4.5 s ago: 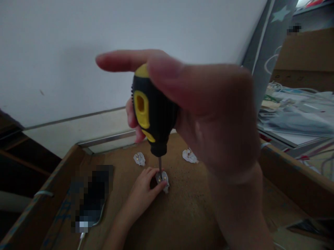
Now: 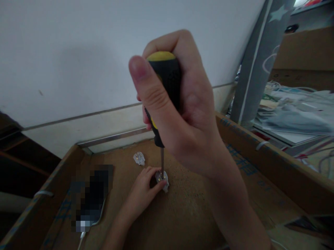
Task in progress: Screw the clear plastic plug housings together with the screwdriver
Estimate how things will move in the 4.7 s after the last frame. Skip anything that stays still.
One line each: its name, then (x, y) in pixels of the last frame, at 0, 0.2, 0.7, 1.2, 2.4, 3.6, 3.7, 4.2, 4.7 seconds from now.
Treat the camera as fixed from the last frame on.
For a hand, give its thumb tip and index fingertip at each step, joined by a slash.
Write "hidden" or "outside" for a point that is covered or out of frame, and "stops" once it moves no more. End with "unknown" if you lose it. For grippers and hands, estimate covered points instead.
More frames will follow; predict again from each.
black and yellow screwdriver: hidden hidden (161, 117) (166, 114) hidden (157, 125) (156, 125) (152, 129) (136, 136)

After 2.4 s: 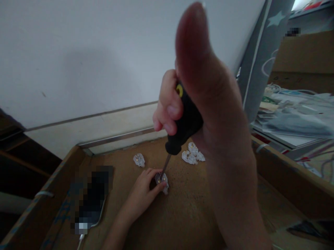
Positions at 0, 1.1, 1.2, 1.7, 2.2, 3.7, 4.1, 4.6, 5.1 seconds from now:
black and yellow screwdriver: (181, 130) (174, 127) (173, 127) (176, 127) (169, 130) (166, 140) (168, 138) (168, 136) (166, 137)

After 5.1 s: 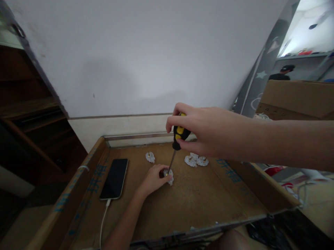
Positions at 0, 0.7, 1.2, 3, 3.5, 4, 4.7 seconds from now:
black and yellow screwdriver: (178, 141) (182, 139) (184, 130) (203, 191) stops
left hand: (171, 176)/(170, 169) (171, 176)/(170, 169) (165, 166)/(166, 163) unknown
right hand: (179, 139)/(172, 131) (189, 139)/(179, 135) (191, 132)/(182, 123) unknown

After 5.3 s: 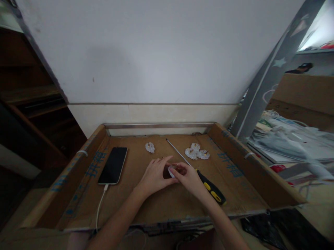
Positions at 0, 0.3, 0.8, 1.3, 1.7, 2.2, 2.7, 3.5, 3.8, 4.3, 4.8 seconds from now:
clear plastic plug cover: (176, 169) (179, 168) (174, 154) (172, 157) (173, 155) (173, 154) (174, 155) (173, 153) (170, 154) (170, 155) (170, 157)
left hand: (178, 182)/(173, 157) (176, 184)/(172, 159) (164, 158)/(165, 151) (168, 158)/(167, 154) (168, 157)/(169, 155) (162, 155)/(163, 155) (161, 159)/(162, 156) (159, 155)/(159, 155) (163, 154)/(164, 153) (162, 154)/(163, 154) (164, 155)/(164, 154)
right hand: (171, 168)/(170, 166) (173, 168)/(172, 166) (168, 153)/(170, 150) (170, 154)/(168, 151) (170, 152)/(171, 153) (176, 149)/(175, 148) (175, 154)/(174, 151) (174, 152)/(175, 148) (173, 151)/(171, 150) (171, 153)/(170, 153) (169, 155)/(168, 152)

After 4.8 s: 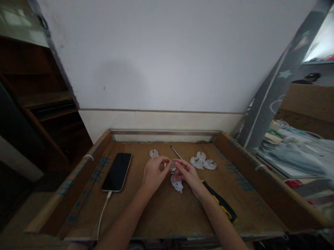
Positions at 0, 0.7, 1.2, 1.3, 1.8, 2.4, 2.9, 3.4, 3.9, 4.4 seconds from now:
clear plastic plug cover: (174, 166) (176, 163) (176, 163) (175, 163) (176, 162) (175, 165) (182, 159) (179, 160) (177, 161) (176, 163)
left hand: (169, 163)/(169, 162) (165, 168)/(165, 168) (164, 162)/(165, 161) (166, 163)/(167, 162) (170, 165)/(170, 165) (169, 165)/(170, 164) (167, 170)/(170, 169) (169, 170)/(170, 170) (164, 162)/(165, 160) (170, 165)/(173, 164)
right hand: (175, 163)/(173, 161) (179, 160)/(178, 158) (178, 162)/(175, 159) (177, 162)/(175, 158) (177, 162)/(175, 157) (176, 164)/(174, 158) (184, 158)/(184, 156) (182, 160)/(180, 155) (180, 161)/(178, 156) (178, 163)/(175, 158)

